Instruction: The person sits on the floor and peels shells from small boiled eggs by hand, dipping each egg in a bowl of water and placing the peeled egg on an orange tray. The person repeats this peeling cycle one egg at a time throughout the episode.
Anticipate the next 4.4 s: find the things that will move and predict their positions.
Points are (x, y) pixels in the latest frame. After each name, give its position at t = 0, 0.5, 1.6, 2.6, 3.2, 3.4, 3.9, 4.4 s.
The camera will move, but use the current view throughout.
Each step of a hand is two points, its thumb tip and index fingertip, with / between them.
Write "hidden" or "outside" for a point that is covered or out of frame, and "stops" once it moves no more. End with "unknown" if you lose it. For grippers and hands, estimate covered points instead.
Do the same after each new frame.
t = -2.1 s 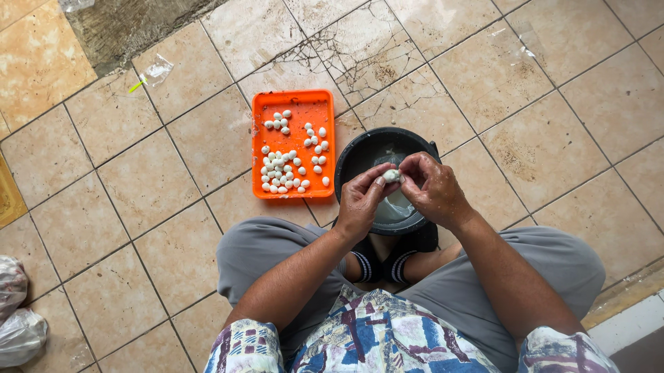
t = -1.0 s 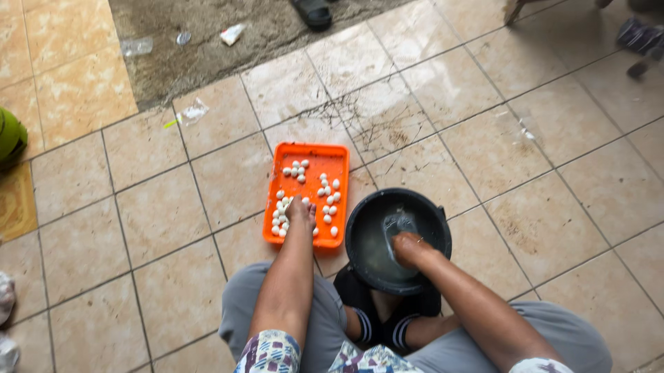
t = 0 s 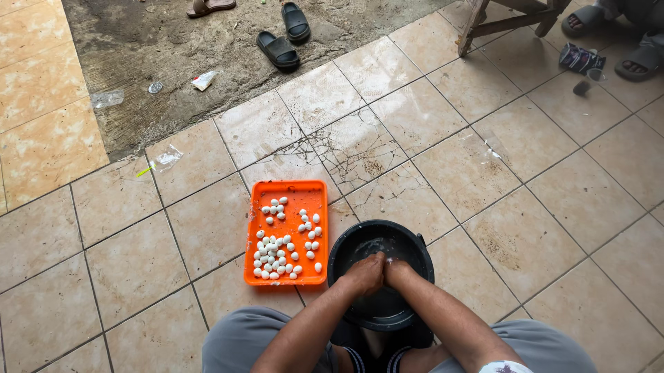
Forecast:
left hand: (378, 272)/(379, 261) (388, 307)/(365, 293) (375, 264)/(372, 248) (390, 276)/(393, 257) (385, 283)/(391, 265) (386, 282)/(391, 264) (382, 275)/(387, 260) (381, 275)/(386, 259)
right hand: (377, 268)/(373, 251) (378, 259)/(382, 230) (394, 265)/(396, 250) (357, 275)/(339, 269) (346, 289)/(347, 275) (339, 296)/(335, 280) (353, 272)/(342, 268) (346, 290)/(344, 285)

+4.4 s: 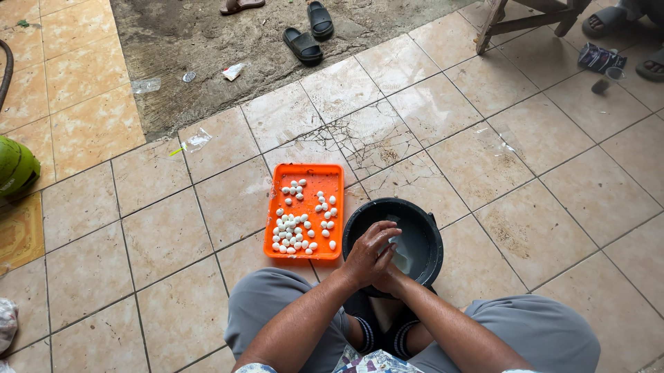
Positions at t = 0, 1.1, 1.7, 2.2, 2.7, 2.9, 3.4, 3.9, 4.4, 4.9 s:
small boiled quail egg: hidden hidden hidden (402, 236) (393, 239) (393, 237) (388, 230) (391, 238) (386, 236) (393, 244)
left hand: (394, 246)/(400, 232) (394, 246)/(399, 231) (394, 247)/(400, 233) (394, 241)/(397, 230) (390, 242)/(393, 238) (388, 241)/(394, 237) (386, 238)/(389, 225) (393, 249)/(391, 233) (380, 238)/(392, 230) (393, 251)/(397, 240)
right hand: (360, 266)/(358, 261) (355, 267)/(354, 256) (357, 265)/(356, 258) (406, 237)/(403, 233) (401, 240)/(396, 237) (400, 238)/(394, 236) (397, 236)/(393, 232) (398, 241)/(398, 233) (412, 235)/(406, 233) (401, 245)/(403, 241)

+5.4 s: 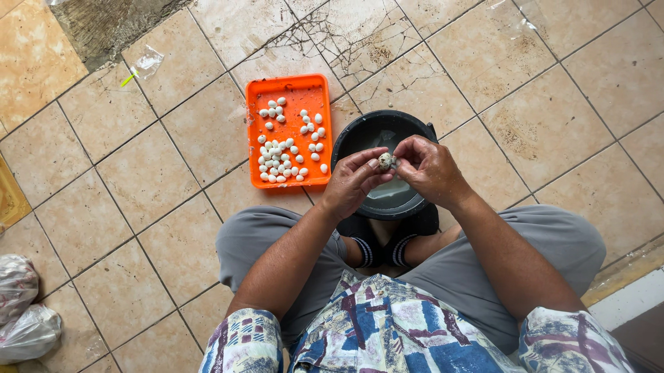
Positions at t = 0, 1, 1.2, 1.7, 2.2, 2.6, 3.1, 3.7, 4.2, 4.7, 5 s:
left hand: (377, 163)/(387, 152) (383, 167)/(387, 159) (384, 168)/(389, 162) (380, 169)/(391, 158) (370, 160)/(378, 145) (384, 170)/(382, 156) (388, 175)/(386, 161) (371, 159)/(379, 150) (381, 166)/(390, 157) (372, 157)/(379, 152) (371, 157)/(374, 150)
right hand: (399, 161)/(396, 158) (395, 167)/(394, 158) (393, 169)/(394, 160) (402, 161)/(398, 157) (401, 156)/(397, 151) (393, 162)/(390, 153) (397, 162)/(396, 155) (392, 165)/(391, 156) (398, 157)/(395, 151) (402, 153)/(396, 150) (384, 163)/(385, 154)

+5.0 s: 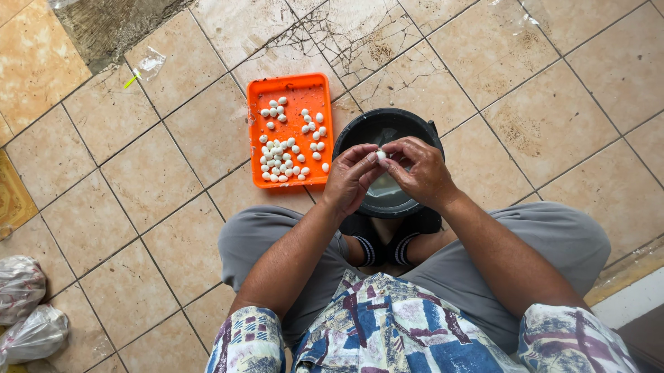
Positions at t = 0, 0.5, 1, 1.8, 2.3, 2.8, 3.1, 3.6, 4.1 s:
left hand: (372, 155)/(375, 148) (382, 164)/(377, 156) (381, 163)/(383, 146) (389, 170)/(387, 151) (389, 167)/(390, 146) (364, 150)/(374, 141) (377, 159)/(379, 152) (382, 166)/(378, 156) (378, 165)/(376, 154)
right hand: (385, 161)/(386, 152) (393, 154)/(394, 147) (393, 157)/(390, 151) (393, 159)/(391, 154) (399, 153)/(397, 145) (400, 154)/(399, 146) (385, 164)/(386, 156) (388, 165)/(389, 157) (393, 163)/(392, 156)

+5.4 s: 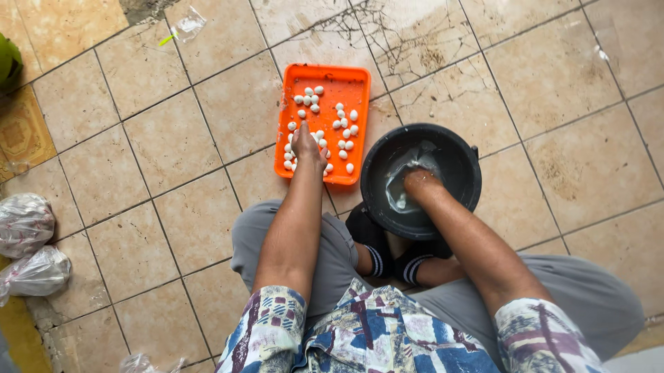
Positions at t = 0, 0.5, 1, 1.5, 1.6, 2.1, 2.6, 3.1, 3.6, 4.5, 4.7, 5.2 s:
left hand: (303, 116)/(303, 120) (427, 159)/(429, 152) (391, 165)/(395, 163) (395, 164)/(399, 160) (395, 163)/(397, 158) (417, 182)/(421, 174) (412, 173)/(416, 167) (402, 162)/(404, 151) (428, 183)/(431, 168) (422, 187)/(428, 167) (415, 177)/(425, 163) (420, 184)/(426, 171)
right hand: (409, 186)/(405, 181) (404, 186)/(394, 172) (395, 188)/(399, 179) (391, 186)/(387, 176) (385, 193)/(380, 189) (383, 197)/(380, 188) (378, 194)/(377, 181) (385, 193)/(378, 191) (437, 178)/(434, 168) (440, 178)/(442, 171) (441, 178)/(441, 174) (434, 182)/(435, 174)

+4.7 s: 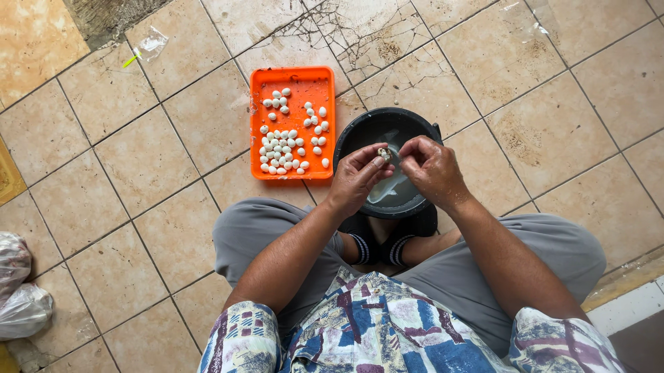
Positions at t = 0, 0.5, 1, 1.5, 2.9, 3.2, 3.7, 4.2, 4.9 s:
left hand: (381, 159)/(389, 146) (387, 166)/(391, 153) (389, 169)/(393, 156) (384, 163)/(386, 149) (389, 170)/(391, 153) (391, 174)/(394, 157) (383, 165)/(387, 152) (390, 173)/(387, 158) (390, 175)/(385, 162)

